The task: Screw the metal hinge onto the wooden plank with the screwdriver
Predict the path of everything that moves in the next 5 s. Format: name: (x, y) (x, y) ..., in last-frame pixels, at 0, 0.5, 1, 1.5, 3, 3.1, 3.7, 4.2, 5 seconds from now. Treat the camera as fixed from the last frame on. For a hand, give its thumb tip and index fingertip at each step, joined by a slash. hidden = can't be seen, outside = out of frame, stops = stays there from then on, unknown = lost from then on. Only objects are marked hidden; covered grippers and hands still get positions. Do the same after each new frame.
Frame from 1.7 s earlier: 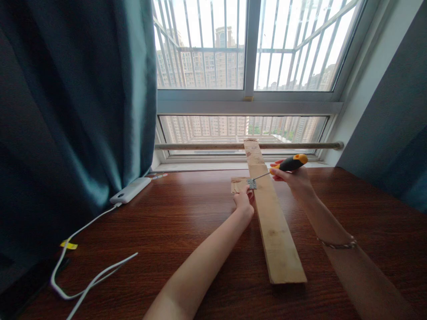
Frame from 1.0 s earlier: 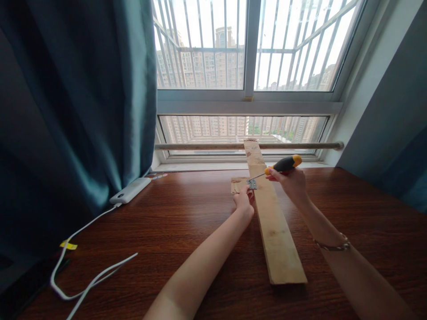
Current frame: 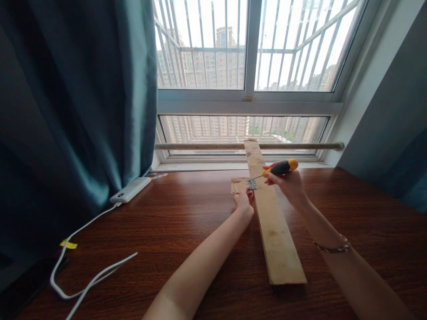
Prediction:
black and yellow screwdriver: (274, 170) (275, 170) (278, 170) (276, 170) (281, 168) stops
right hand: (265, 172)/(268, 168) (265, 169)/(269, 173) (270, 165)/(274, 172) (268, 168)/(273, 172) (270, 169)/(277, 172) (271, 170)/(276, 170) (273, 167)/(279, 171) (274, 165)/(279, 169) (272, 171)/(275, 169)

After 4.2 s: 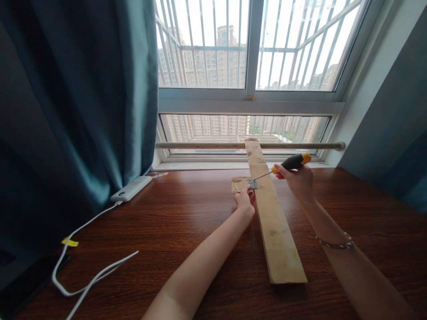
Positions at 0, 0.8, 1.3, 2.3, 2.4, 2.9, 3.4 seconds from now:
black and yellow screwdriver: (284, 166) (281, 168) (278, 171) (313, 193) (312, 200) stops
right hand: (275, 164)/(280, 168) (273, 170)/(276, 168) (269, 168)/(274, 177) (308, 196)/(311, 200) (310, 202)/(311, 203) (310, 203)/(310, 199) (309, 203)/(310, 198)

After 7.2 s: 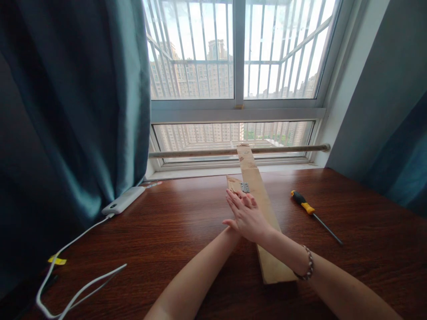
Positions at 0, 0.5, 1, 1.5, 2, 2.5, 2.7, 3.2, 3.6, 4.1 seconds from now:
long wooden plank: (265, 210) (265, 210) (265, 210) (265, 210) (260, 215) (260, 214) (263, 216) (269, 218) (314, 204) (340, 198)
small wooden piece with metal hinge: (234, 185) (235, 183) (248, 179) (255, 183) (255, 183) (254, 183) (254, 184) (257, 183) (288, 168) (320, 172)
right hand: (223, 221)/(227, 197) (225, 218)/(228, 195) (253, 204)/(248, 188) (268, 203)/(262, 190) (268, 205)/(262, 192) (282, 218)/(277, 219) (277, 233)/(272, 230) (277, 237)/(271, 231) (325, 224)/(313, 215) (353, 219)/(343, 212)

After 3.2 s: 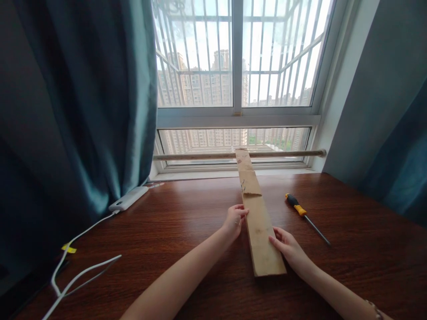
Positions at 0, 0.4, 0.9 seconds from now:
long wooden plank: (256, 214) (294, 202) (325, 201)
small wooden piece with metal hinge: (251, 185) (280, 172) (313, 176)
left hand: (251, 211)/(248, 206) (287, 200)/(280, 196) (318, 202)/(314, 195)
right hand: (268, 236)/(264, 231) (314, 225)/(304, 217) (345, 222)/(337, 216)

